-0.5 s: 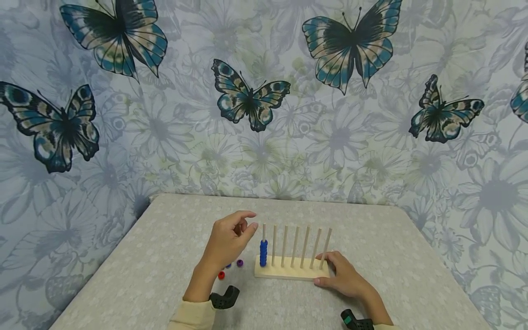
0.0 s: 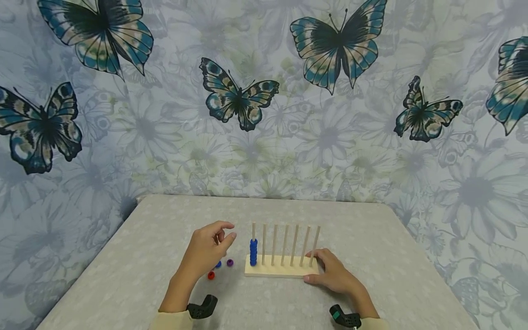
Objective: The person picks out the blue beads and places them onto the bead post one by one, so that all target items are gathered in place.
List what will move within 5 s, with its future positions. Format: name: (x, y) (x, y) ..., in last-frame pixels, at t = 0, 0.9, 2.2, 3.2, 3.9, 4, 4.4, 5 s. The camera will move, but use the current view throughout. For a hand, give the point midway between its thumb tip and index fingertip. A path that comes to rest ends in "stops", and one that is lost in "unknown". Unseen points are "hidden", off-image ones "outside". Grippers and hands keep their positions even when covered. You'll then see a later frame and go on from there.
blue bead: (219, 265) hidden (217, 262) (218, 248) (221, 233) (222, 230) (233, 221) (245, 218)
left hand: (230, 231) (215, 257) (213, 263) (214, 248) (218, 234) (220, 231) (229, 221) (241, 218)

